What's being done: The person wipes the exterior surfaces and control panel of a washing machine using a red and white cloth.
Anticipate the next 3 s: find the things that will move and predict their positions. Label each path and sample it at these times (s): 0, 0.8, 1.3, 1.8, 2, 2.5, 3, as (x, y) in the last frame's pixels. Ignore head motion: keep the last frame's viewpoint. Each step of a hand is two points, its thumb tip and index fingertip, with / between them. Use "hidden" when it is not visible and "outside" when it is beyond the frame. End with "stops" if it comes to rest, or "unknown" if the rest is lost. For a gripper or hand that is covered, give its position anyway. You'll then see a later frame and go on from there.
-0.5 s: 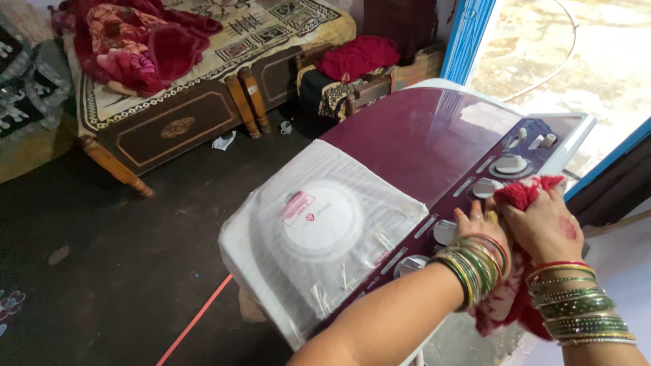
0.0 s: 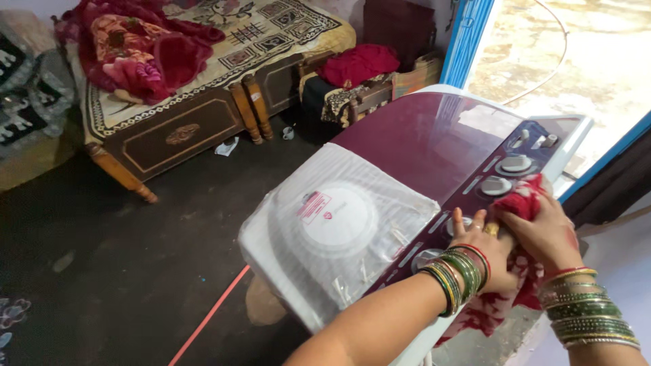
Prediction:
red and white cloth: (511, 259) (499, 300) (491, 304) (472, 325) (476, 335) (484, 327) (475, 331)
left hand: (511, 281)/(506, 235) (515, 256)/(502, 208) (509, 235)/(504, 211) (515, 225)/(515, 209) (522, 229)/(524, 220) (521, 227)/(521, 221) (525, 232)/(522, 228)
right hand: (498, 210)/(518, 193) (522, 221)/(521, 219) (503, 228)/(526, 206) (504, 269)/(524, 250) (524, 268)/(533, 253) (538, 249)/(536, 245) (519, 264)/(507, 265)

